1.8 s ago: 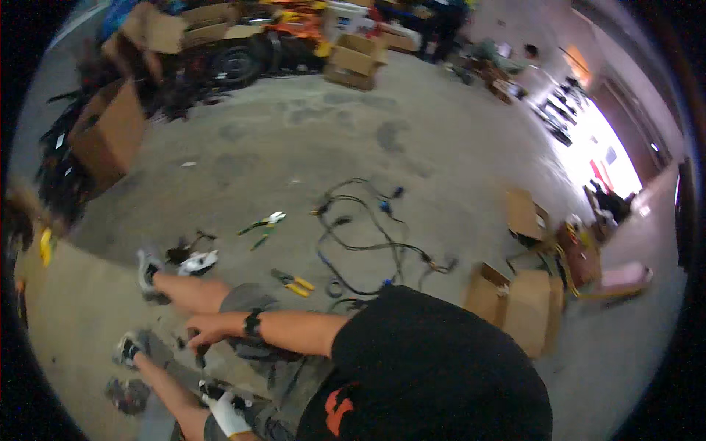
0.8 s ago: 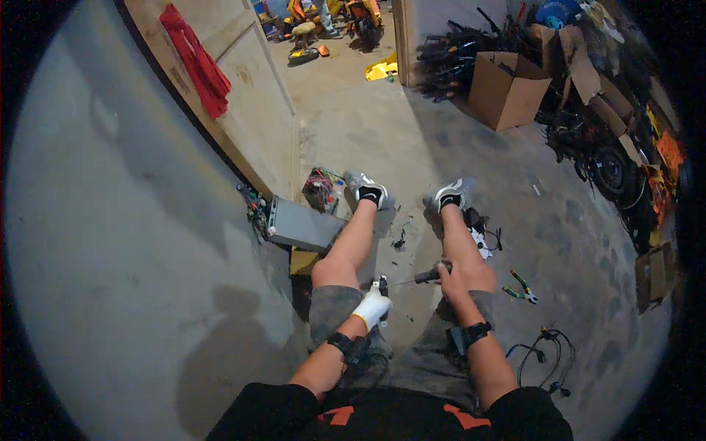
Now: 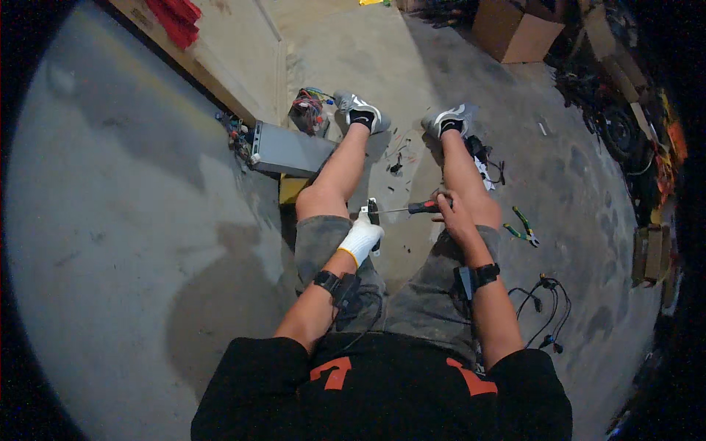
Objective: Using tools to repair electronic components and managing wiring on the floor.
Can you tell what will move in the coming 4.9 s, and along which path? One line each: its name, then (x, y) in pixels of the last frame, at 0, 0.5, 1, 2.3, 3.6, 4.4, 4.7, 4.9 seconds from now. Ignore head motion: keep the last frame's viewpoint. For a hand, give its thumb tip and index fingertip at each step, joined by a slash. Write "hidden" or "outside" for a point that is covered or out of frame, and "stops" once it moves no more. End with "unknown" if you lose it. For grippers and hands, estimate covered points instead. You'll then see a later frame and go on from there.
black and red screwdriver: (415, 207) (421, 209) (446, 193) hidden hidden hidden hidden hidden
black electronic module with metal bracket: (374, 218) (379, 221) (385, 221) (381, 207) (390, 212) (389, 205) stops
left hand: (379, 233)/(372, 220) (381, 234)/(374, 220) (389, 210)/(384, 211) (349, 191)/(379, 184) (396, 212)/(394, 189) stops
right hand: (435, 201)/(439, 196) (438, 199)/(441, 200) (463, 166)/(467, 161) (410, 250)/(410, 249) (398, 202)/(401, 198) stops

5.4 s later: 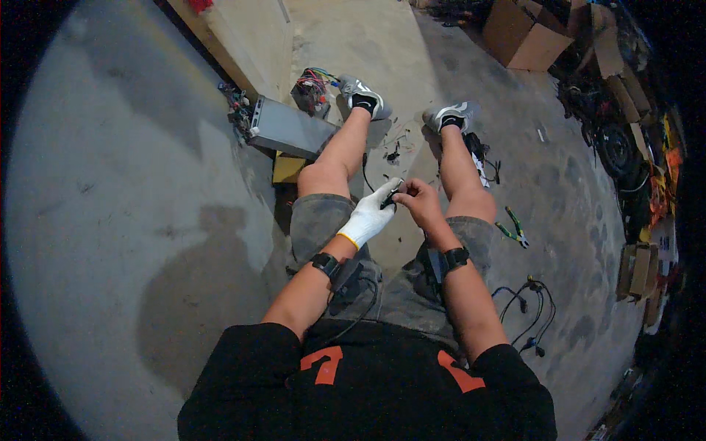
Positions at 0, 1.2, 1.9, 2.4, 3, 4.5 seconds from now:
black and red screwdriver: hidden (435, 188) (428, 177) (428, 177) (428, 179) (415, 178)
black electronic module with metal bracket: (389, 200) (388, 215) (386, 217) stops
left hand: (392, 205)/(394, 181) (393, 198)/(392, 182) (395, 200)/(394, 187) (395, 202)/(394, 188) (395, 204)/(391, 191) (389, 206)/(383, 196)
right hand: (395, 197)/(401, 193) (447, 170)/(476, 165) (452, 163)/(459, 153) (449, 162)/(458, 154) (448, 163)/(457, 155) (437, 164)/(443, 151)

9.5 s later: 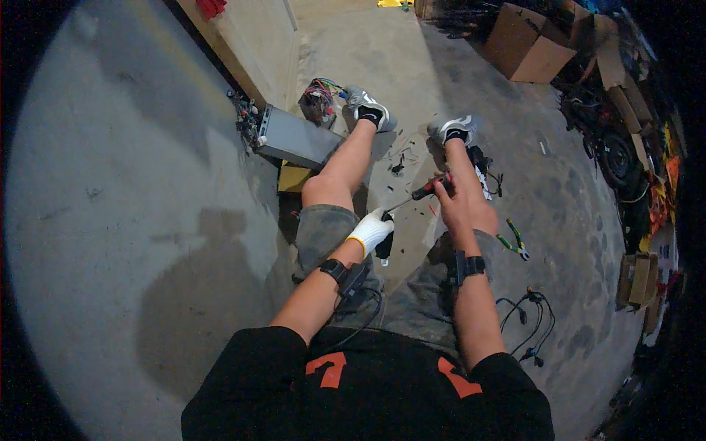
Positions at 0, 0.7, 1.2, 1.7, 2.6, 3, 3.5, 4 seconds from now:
black and red screwdriver: (419, 194) (418, 197) (415, 201) (411, 200) (410, 202) (415, 205) (418, 202) (416, 208)
left hand: (392, 224)/(388, 213) (388, 223)/(385, 212) (387, 223)/(384, 219) (381, 223)/(375, 209) (379, 225)/(375, 212) stops
right hand: (436, 183)/(442, 170) (433, 184)/(447, 170) (429, 185)/(435, 176) (426, 192)/(431, 183) (426, 191)/(432, 191) (431, 196)/(439, 200) (436, 191)/(442, 187) (428, 194)/(433, 198)

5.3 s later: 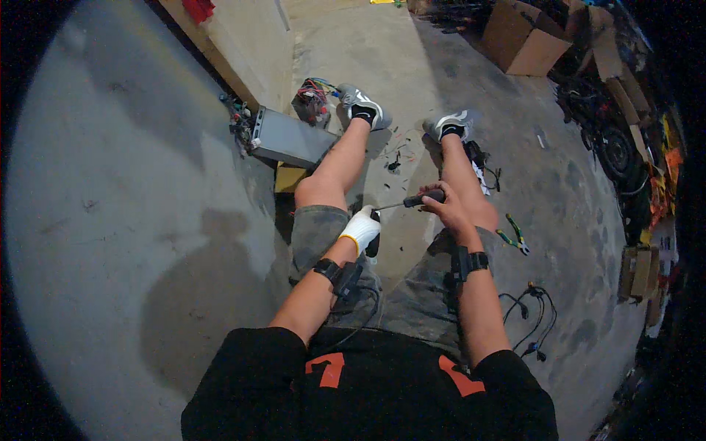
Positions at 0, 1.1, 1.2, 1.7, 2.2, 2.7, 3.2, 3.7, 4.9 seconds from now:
black and red screwdriver: (410, 202) (412, 207) (413, 207) (413, 209) (424, 193) (438, 198) (434, 196) (419, 205) (435, 203)
black electronic module with metal bracket: (374, 235) (372, 239) (372, 238) (371, 239) (384, 225) (384, 210) (381, 209) (382, 207) (376, 205)
left hand: (376, 226)/(376, 215) (374, 230)/(374, 219) (375, 230)/(375, 220) (376, 229)/(375, 221) (389, 217)/(388, 199) (371, 187)/(381, 181) (367, 186)/(379, 182) (365, 184)/(379, 185) (362, 183)/(372, 186)
right hand: (423, 198)/(425, 186) (425, 206)/(429, 201) (426, 206)/(432, 203) (423, 205)/(429, 205) (450, 176)/(444, 187) (469, 181)/(463, 182) (460, 177)/(455, 179) (434, 180)/(436, 181) (458, 180)/(460, 184)

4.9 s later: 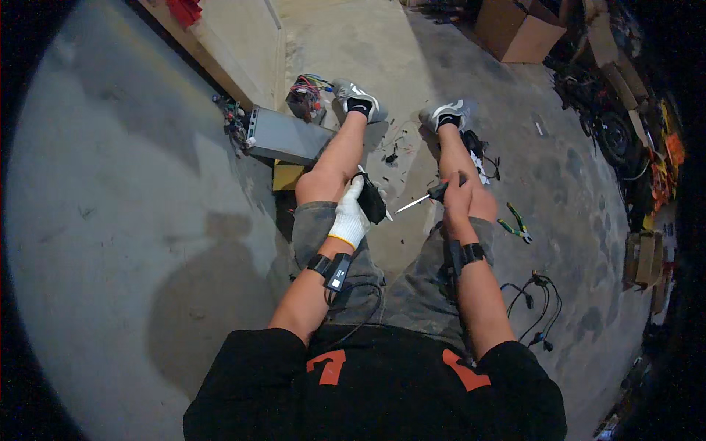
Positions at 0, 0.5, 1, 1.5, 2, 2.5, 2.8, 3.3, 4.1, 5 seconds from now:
black and red screwdriver: (432, 194) (428, 193) (422, 192) (423, 195) (426, 205) (419, 193) (420, 201) (420, 200) (411, 204) (426, 186)
black electronic module with metal bracket: (372, 198) (369, 199) (368, 201) (369, 203) (377, 219) (372, 211) (371, 209) (368, 207) (367, 206) (371, 200)
left hand: (357, 177)/(367, 179) (361, 180)/(363, 179) (361, 182)/(362, 181) (361, 184)/(367, 184) (380, 201)/(387, 204) (369, 192)/(375, 195) (369, 188)/(371, 191) (364, 186)/(363, 188) (360, 185)/(362, 188) (379, 189)/(376, 182)
right hand: (454, 170)/(457, 173) (447, 168)/(453, 166) (433, 169)/(443, 161) (444, 179)/(444, 169) (455, 197)/(452, 171) (437, 173)/(434, 172) (428, 179)/(431, 182) (426, 178)/(437, 171) (419, 180)/(426, 182) (432, 173)/(442, 170)

